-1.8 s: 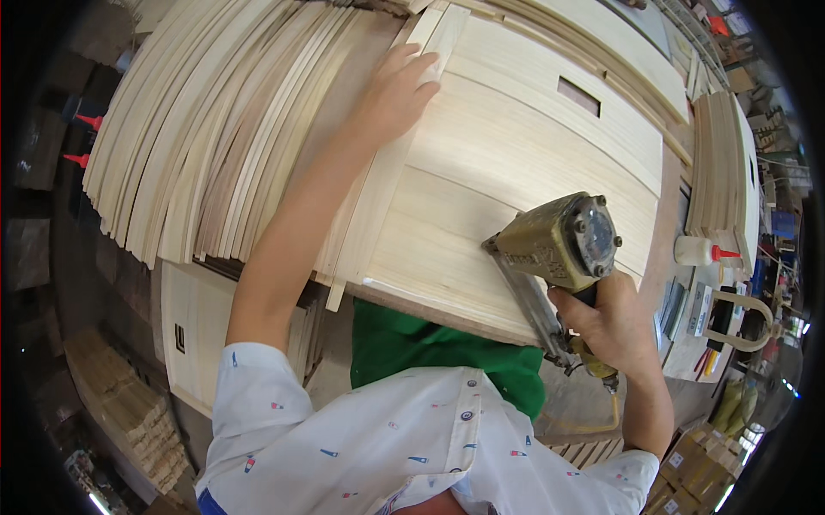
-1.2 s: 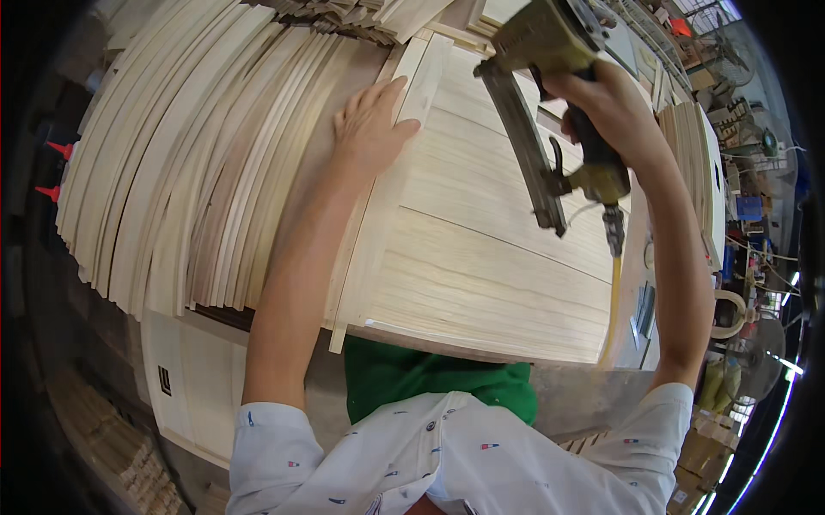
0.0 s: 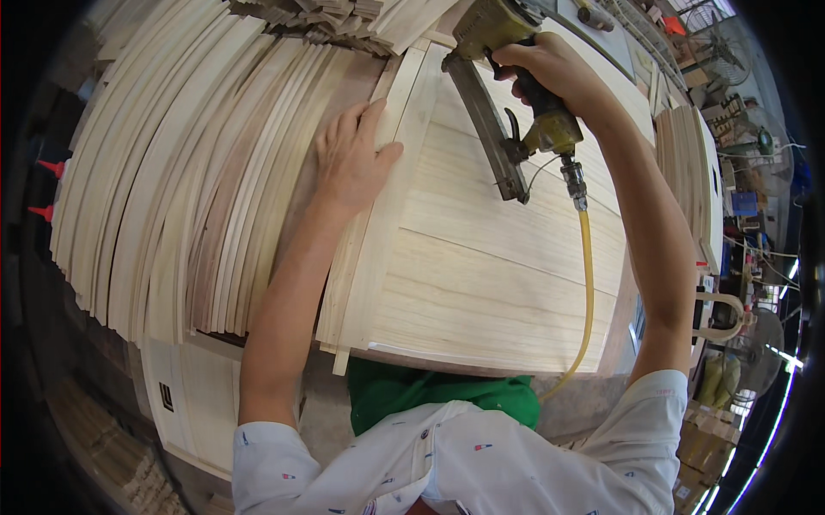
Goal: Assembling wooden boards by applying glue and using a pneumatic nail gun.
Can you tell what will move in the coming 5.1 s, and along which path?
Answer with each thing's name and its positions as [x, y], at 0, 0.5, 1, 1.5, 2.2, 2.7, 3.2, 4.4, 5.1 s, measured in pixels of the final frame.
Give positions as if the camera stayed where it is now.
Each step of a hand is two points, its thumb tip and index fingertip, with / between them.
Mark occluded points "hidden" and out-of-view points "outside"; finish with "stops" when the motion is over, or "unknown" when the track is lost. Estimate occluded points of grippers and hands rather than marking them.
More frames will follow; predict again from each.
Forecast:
olive pneumatic nail gun: [511, 84] [501, 88] [509, 127] [500, 159] [477, 233] [449, 297] [628, 334] [625, 313] [626, 313]
left hand: [393, 148]/[377, 103] [397, 149]/[381, 104] [397, 144]/[382, 102] [401, 142]/[385, 100] [397, 137]/[385, 101] [399, 134]/[382, 95] [389, 135]/[377, 102] [381, 179]/[364, 138] [122, 118]/[97, 115]
right hand: [497, 57]/[499, 67] [486, 59]/[493, 69] [502, 103]/[509, 113] [496, 142]/[503, 149] [480, 253]/[489, 241] [454, 327]/[457, 299] [633, 351]/[634, 341] [617, 336]/[641, 319] [619, 331]/[640, 317]

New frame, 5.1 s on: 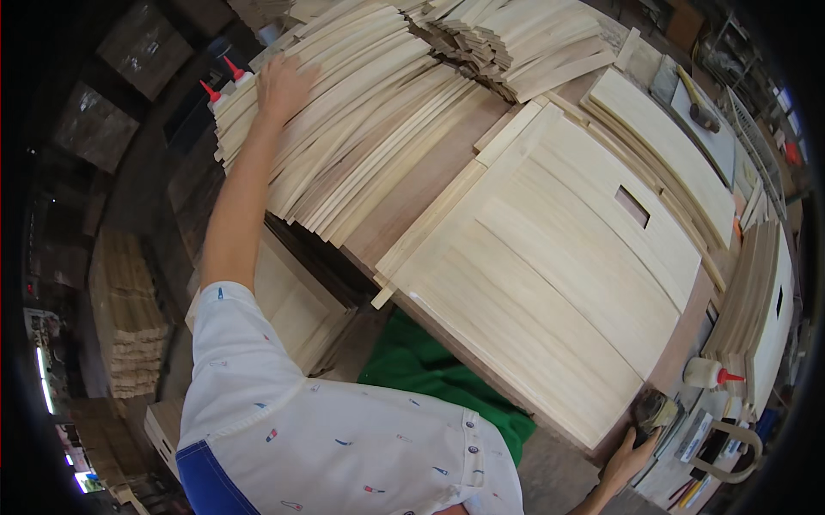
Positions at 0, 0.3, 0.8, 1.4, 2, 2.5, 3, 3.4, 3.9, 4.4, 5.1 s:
olive pneumatic nail gun: [650, 417] [649, 423] [650, 420] [649, 415] [651, 414] [651, 415] [650, 416] [651, 415] [649, 419] [637, 431] [637, 431]
bunch of pale wooden strips: [309, 80] [309, 80] [327, 89] [348, 110] [414, 156] [424, 176] [414, 158] stops
thin pale wooden strip: hidden hidden hidden hidden hidden hidden hidden [369, 125] [385, 113] [598, 237] [641, 186]
left hand: [314, 66]/[294, 54] [313, 42]/[293, 47] [334, 60]/[301, 56] [370, 82]/[324, 59] [427, 156]/[398, 98] [449, 195]/[470, 160] [430, 159]/[427, 118] [376, 132]/[368, 109] [390, 114]/[379, 101] [589, 244]/[605, 224] [637, 189]/[640, 180]

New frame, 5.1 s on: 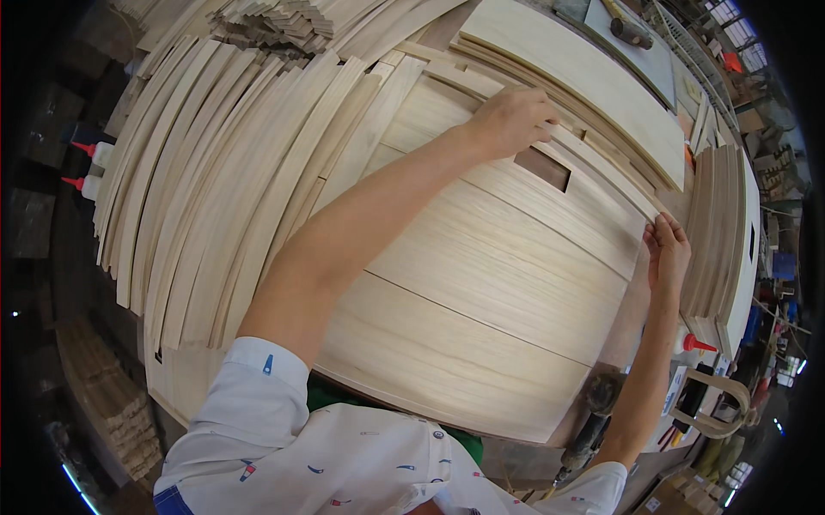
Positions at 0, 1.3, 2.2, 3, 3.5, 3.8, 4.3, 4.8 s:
olive pneumatic nail gun: [594, 412] [594, 412] [656, 402] [679, 239] [679, 236] [610, 153] [493, 89] [587, 143]
thin pale wooden strip: [554, 126] [556, 131] [550, 131] [539, 122] [547, 122] [527, 116] [533, 111] [519, 112]
left hand: [548, 135]/[550, 122] [529, 118]/[532, 111] [597, 167]/[598, 158] [602, 172]/[604, 146] [429, 77]/[431, 69] [412, 92]/[425, 76] [417, 90]/[432, 71] [412, 92]/[425, 75]
right hand: [662, 217]/[659, 214] [661, 218]/[660, 211] [646, 409]/[644, 408] [680, 219]/[676, 230] [685, 218]/[682, 229] [614, 121]/[615, 134] [476, 53]/[489, 69] [584, 112]/[587, 125]

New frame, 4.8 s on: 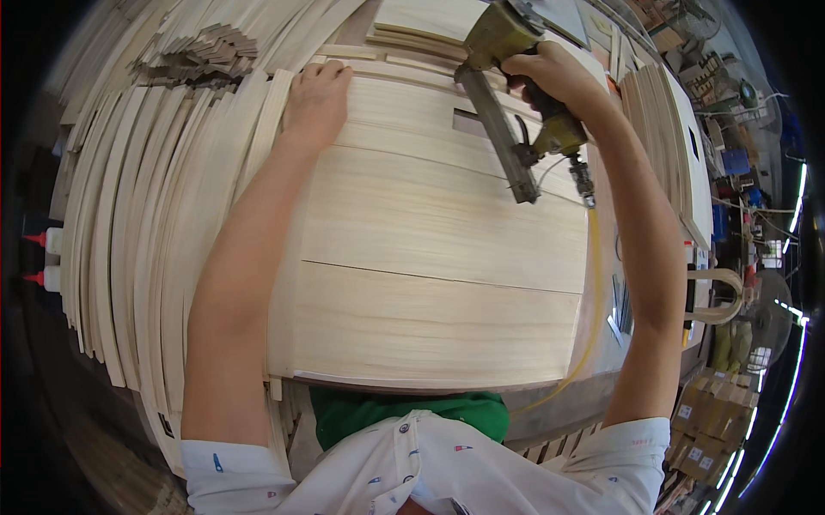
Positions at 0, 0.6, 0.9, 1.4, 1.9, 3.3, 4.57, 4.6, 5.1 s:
olive pneumatic nail gun: [516, 93] [613, 182] [638, 316] [627, 326] [627, 329] [625, 351] [619, 403] [615, 408] [601, 416]
thin pale wooden strip: [445, 81] [455, 90] [495, 112] stops
thin pale wooden strip: hidden [260, 167] [261, 185] [258, 230] [446, 339] [452, 355] [436, 341] [437, 340] [439, 333]
left hand: [338, 90]/[347, 71] [351, 86]/[354, 73] [286, 159]/[271, 142] [287, 180]/[270, 166] [477, 371]/[491, 360] [448, 377]/[468, 368] [531, 367]/[539, 366] stops
right hand: [506, 66]/[511, 77] [621, 159]/[619, 168] [646, 295]/[645, 296] [638, 307]/[639, 315] [640, 308]/[639, 316] [631, 325]/[629, 328] [624, 387]/[624, 383] [618, 396]/[619, 390] [599, 410]/[601, 408]

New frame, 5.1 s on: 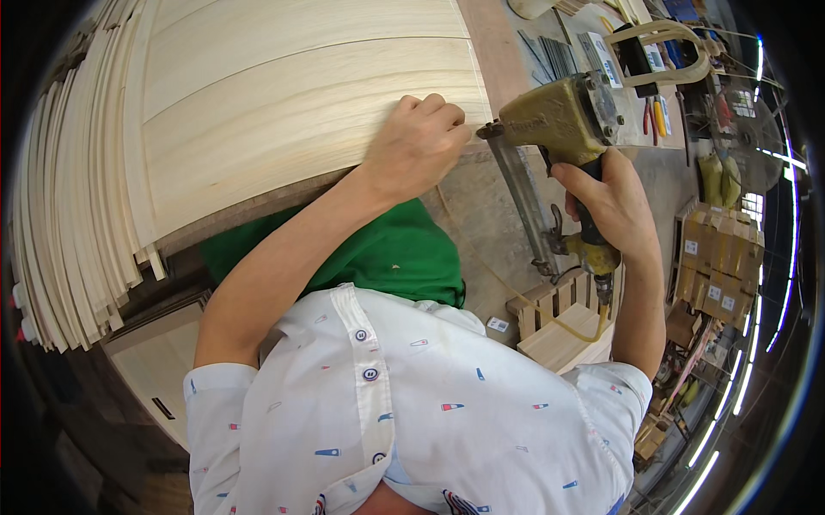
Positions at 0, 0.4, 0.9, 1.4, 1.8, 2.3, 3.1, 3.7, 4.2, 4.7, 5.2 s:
olive pneumatic nail gun: [557, 161] [588, 179] [382, 142] [191, 209] [169, 212] [312, 156] [568, 95] [548, 92] [548, 95] [548, 100] [564, 65]
thin pale wooden strip: [329, 160] [342, 146] [300, 166] [291, 159] [289, 162] [281, 168] [320, 180] stops
left hand: [453, 147]/[457, 138] [408, 164]/[409, 142] [174, 233]/[165, 214] [176, 234]/[168, 213] [177, 223]/[171, 209] [169, 234]/[162, 216] [157, 251]/[152, 223] [137, 203]/[134, 183] [81, 124]/[71, 110] unknown
right hand: [559, 167]/[567, 172] [589, 178]/[590, 168] [403, 144]/[427, 129] [207, 216]/[229, 182] [185, 220]/[203, 182] [330, 178]/[350, 152] [585, 79]/[585, 90] [566, 83]/[562, 96] [564, 92]/[575, 90] [562, 97]/[574, 94] [496, 12]/outside

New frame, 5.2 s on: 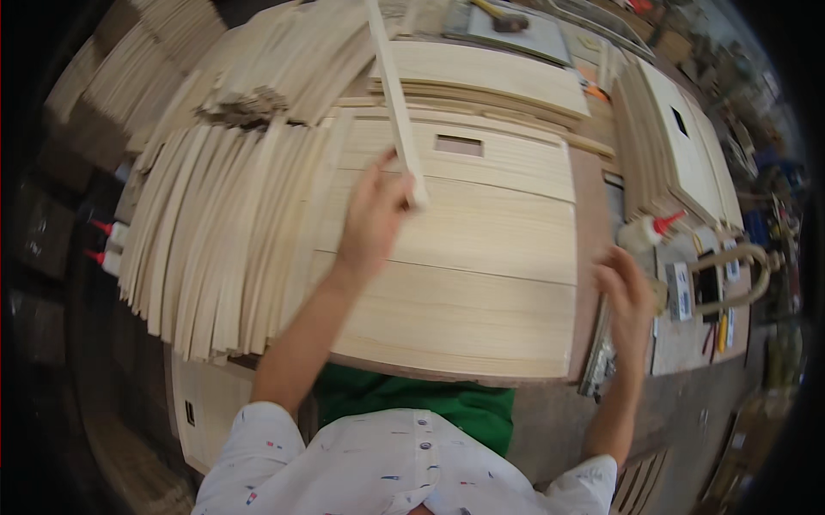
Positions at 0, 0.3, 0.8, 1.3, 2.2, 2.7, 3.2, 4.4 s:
olive pneumatic nail gun: [612, 328] [612, 328] [612, 328] [612, 328] [612, 328] [629, 316] [634, 220] [607, 165]
thin pale wooden strip: [397, 103] [541, 228] [586, 255] [586, 252] [575, 279] [578, 260] stops
left hand: [404, 176]/[402, 150] [523, 340]/[535, 313] [567, 293]/[572, 271] [577, 282]/[583, 263] [587, 237]/[586, 225] [584, 244]/[586, 223] stops
right hand: [605, 271]/[609, 251] [537, 276]/[557, 247] [579, 311]/[602, 289] [576, 303]/[597, 282] [566, 293]/[583, 283] [641, 322]/[646, 325] [652, 251]/[654, 254] [604, 146]/[608, 153]

